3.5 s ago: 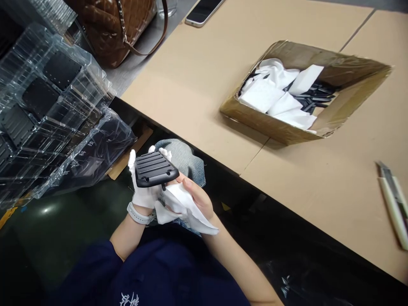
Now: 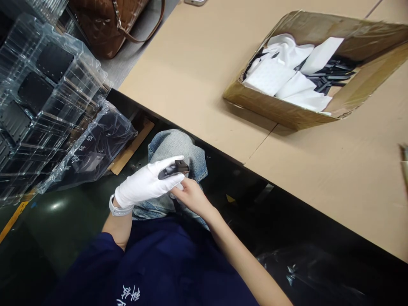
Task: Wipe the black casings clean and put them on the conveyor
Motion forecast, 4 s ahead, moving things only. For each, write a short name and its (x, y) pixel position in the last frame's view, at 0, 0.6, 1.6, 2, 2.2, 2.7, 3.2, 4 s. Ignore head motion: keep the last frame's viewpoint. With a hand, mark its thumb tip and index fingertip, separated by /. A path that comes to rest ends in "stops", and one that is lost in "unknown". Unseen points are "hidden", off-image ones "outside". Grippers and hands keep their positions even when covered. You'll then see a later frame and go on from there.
black ribbed casing: (173, 170) (181, 173) (185, 173) (183, 179) (180, 176) hidden hidden (180, 177)
white wiping cloth: (178, 188) (309, 110) (267, 136) hidden hidden hidden hidden hidden
white sponge block: (269, 76) (269, 76) (270, 97) (198, 173) (196, 171) (193, 173) (193, 173) (195, 169)
right hand: (166, 183)/(166, 186) (289, 70)/(317, 53) (258, 110)/(267, 84) (196, 182)/(187, 171) (196, 180)/(185, 171) (194, 178)/(183, 169) (190, 179)/(182, 167) (188, 184)/(184, 170)

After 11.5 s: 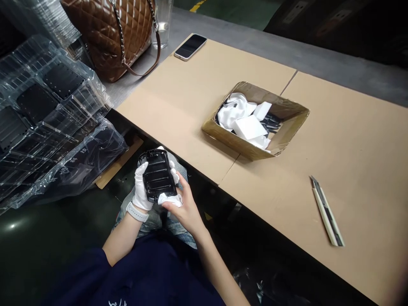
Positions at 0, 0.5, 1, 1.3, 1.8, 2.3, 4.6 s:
white wiping cloth: (170, 200) (167, 193) (173, 191) (177, 191) (181, 195) (348, 144) (188, 198)
left hand: (148, 162)/(164, 159) (147, 160)/(163, 159) (155, 169)/(162, 165) (154, 169)/(162, 165) unknown
right hand: (160, 201)/(174, 172) (160, 188)/(175, 166) (162, 187)/(176, 167) (171, 185)/(175, 171) (172, 189)/(168, 188) (359, 134)/(323, 121) (187, 179)/(180, 183)

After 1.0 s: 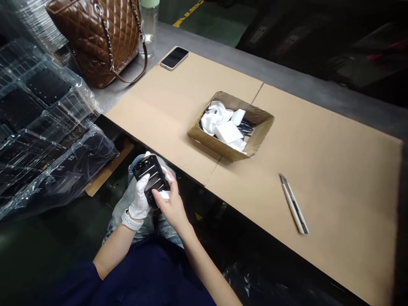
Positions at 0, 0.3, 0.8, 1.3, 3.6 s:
white wiping cloth: (164, 195) (167, 194) (171, 198) (303, 146) (178, 201)
right hand: (153, 191)/(166, 170) (161, 189)/(165, 174) (163, 192)/(159, 192) (309, 139)/(284, 128) (176, 182)/(169, 187)

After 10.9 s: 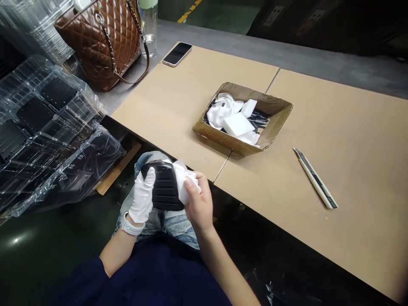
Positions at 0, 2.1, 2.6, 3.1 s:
black ribbed casing: (163, 185) hidden hidden (143, 199)
white wiping cloth: (186, 180) (197, 182) (192, 178) (150, 177)
right hand: (188, 177)/(185, 176) (201, 175)/(202, 176) (196, 170)/(198, 173) (148, 172)/(145, 175)

